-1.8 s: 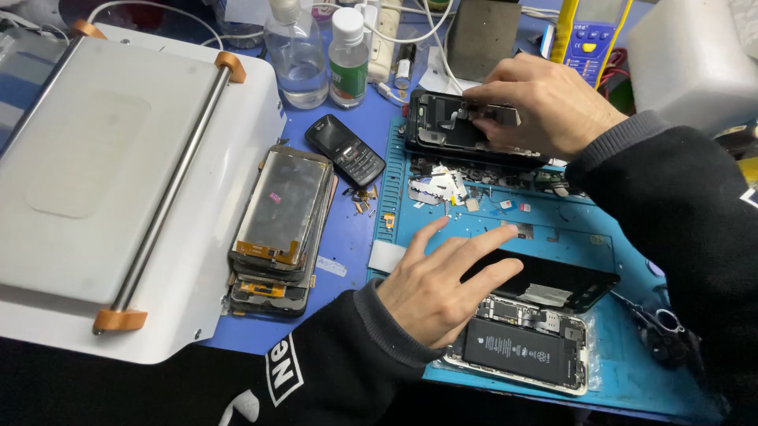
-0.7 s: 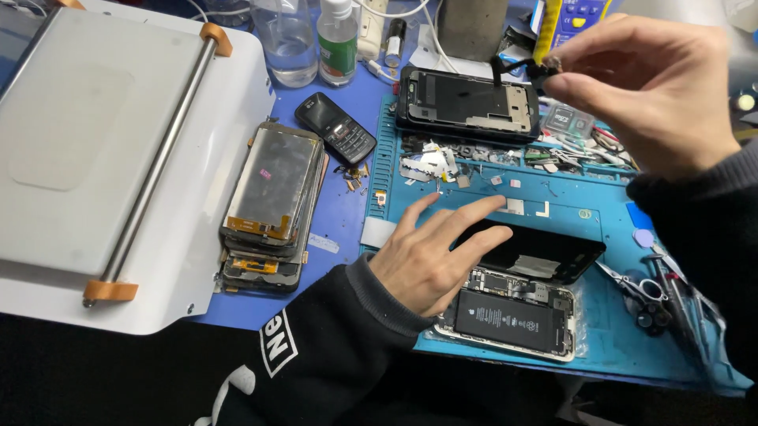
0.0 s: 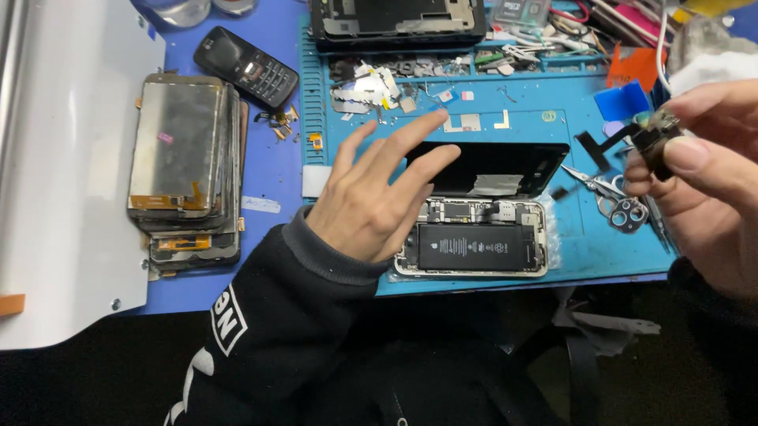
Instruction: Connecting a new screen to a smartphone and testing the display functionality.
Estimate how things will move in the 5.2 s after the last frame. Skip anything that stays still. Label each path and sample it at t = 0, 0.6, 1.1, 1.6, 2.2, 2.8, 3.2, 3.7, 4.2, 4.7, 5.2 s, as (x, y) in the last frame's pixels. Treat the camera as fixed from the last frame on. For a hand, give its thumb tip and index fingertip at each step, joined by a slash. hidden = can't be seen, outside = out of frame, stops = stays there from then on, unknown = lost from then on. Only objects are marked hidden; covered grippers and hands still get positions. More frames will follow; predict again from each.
black flex cable with earpiece sensor assembly: (646, 140) (597, 202) (438, 245) (412, 241) (400, 244) (404, 245) (403, 245) (405, 246) (405, 244) (405, 244) (416, 216)
black replacement phone screen: (486, 169) (480, 172) (465, 173) (449, 176) (452, 179) (456, 177) (455, 176) (460, 175) (457, 176) (459, 174) (466, 171)
left hand: (425, 187)/(450, 147) (400, 181)/(434, 158) (370, 185)/(420, 162) (394, 194)/(414, 157) (405, 197)/(422, 158) (395, 185)/(425, 154) (392, 187)/(423, 153) (393, 180)/(430, 150) (399, 184)/(429, 153) (396, 179)/(427, 153) (385, 176)/(437, 148)
right hand: (684, 154)/(684, 122) (605, 217)/(618, 177) (459, 282)/(450, 266) (436, 281)/(410, 264) (424, 279)/(397, 258) (436, 291)/(397, 265) (434, 290)/(398, 267) (434, 288)/(398, 268) (437, 294)/(397, 265) (438, 289)/(403, 270) (487, 270)/(465, 253)

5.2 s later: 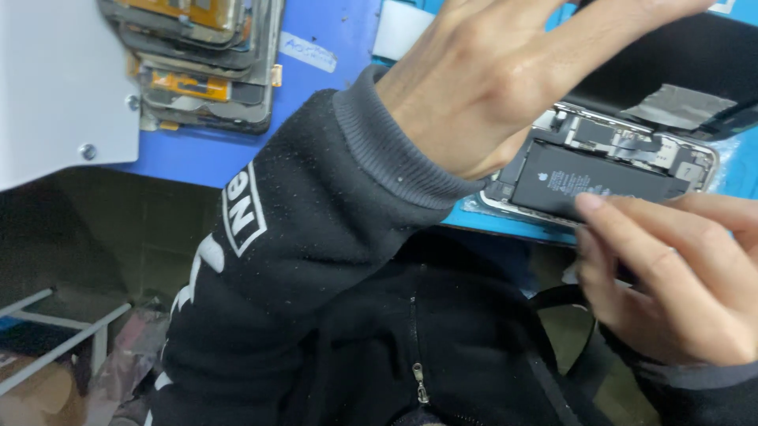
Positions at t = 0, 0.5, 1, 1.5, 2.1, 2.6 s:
black flex cable with earpiece sensor assembly: (537, 125) (538, 140) (539, 149) (539, 155) (556, 156) (550, 156)
black replacement phone screen: (666, 69) (688, 75) (694, 82) (681, 86) stops
left hand: (505, 51)/(649, 10) (482, 54)/(614, 19) (461, 56)/(567, 25) (373, 72)/(408, 60) (383, 78)/(417, 67) (389, 80)/(422, 69)
right hand: (601, 224)/(589, 197) (654, 208)/(658, 166) (621, 187)/(631, 160) (607, 190)/(614, 155) (624, 195)/(624, 159) (614, 192)/(617, 161)

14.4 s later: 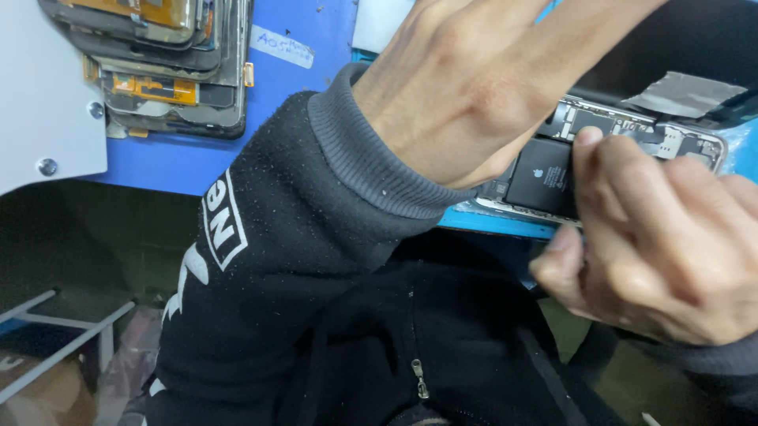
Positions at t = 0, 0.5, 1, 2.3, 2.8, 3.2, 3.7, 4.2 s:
black replacement phone screen: hidden (659, 62) (678, 61) (692, 60) (704, 72) (670, 83) (668, 99) (635, 141)
right hand: (578, 222)/(586, 129) (570, 217)/(585, 148) (597, 213)/(590, 148) (666, 214)/(680, 160) outside outside outside (745, 190)/(755, 147)

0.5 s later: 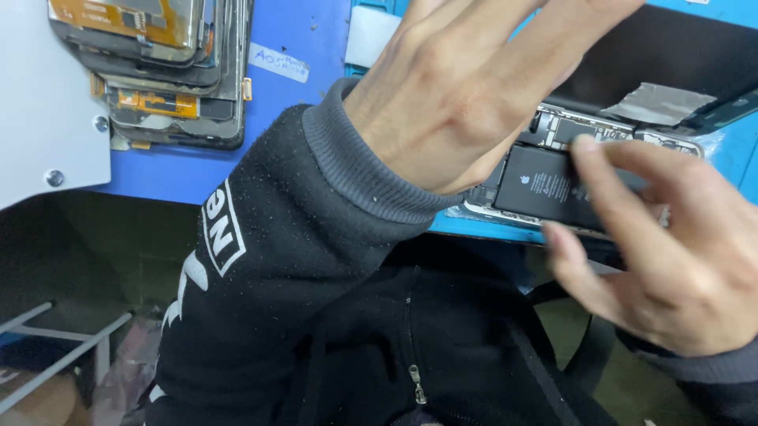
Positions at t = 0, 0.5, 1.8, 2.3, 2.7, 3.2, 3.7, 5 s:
black replacement phone screen: (651, 65) (670, 64) (683, 62) (695, 75) (663, 85) (662, 101) (630, 142) (595, 185)
white smartphone body with battery: (571, 172) (571, 172) (571, 172) (571, 172) (571, 172) (571, 172) (571, 172) (546, 226)
left hand: (472, 76)/(582, 7) (471, 79)/(587, 8) (500, 62)/outside (497, 61)/(614, 1) (491, 59)/(605, 18) (532, 70)/(647, 31) (549, 169)/(643, 169) (508, 238)/(599, 56)
right hand: (567, 217)/(581, 149) (594, 214)/(586, 149) (664, 214)/(677, 161) outside outside outside (740, 190)/(749, 147) (621, 256)/(710, 118)

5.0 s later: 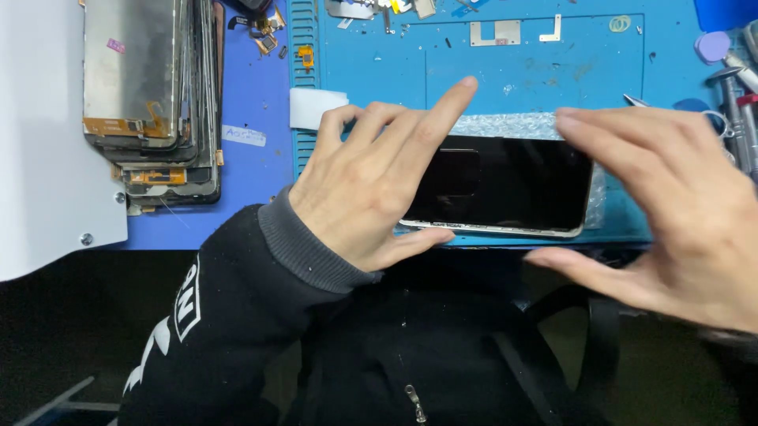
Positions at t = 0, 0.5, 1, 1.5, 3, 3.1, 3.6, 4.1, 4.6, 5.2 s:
black replacement phone screen: (497, 183) (489, 183) (486, 171) (488, 176) (482, 189) stops
left hand: (447, 240)/(461, 83) (442, 234)/(461, 112) (436, 222)/(437, 87) (447, 234)/(439, 80) (436, 233)/(439, 118) (437, 235)/(440, 119) (435, 238)/(443, 121) (438, 238)/(446, 124) stops
right hand: (550, 243)/(574, 116) (508, 240)/(498, 109) (509, 225)/(504, 106) (510, 231)/(503, 118) (501, 236)/(502, 133) stops

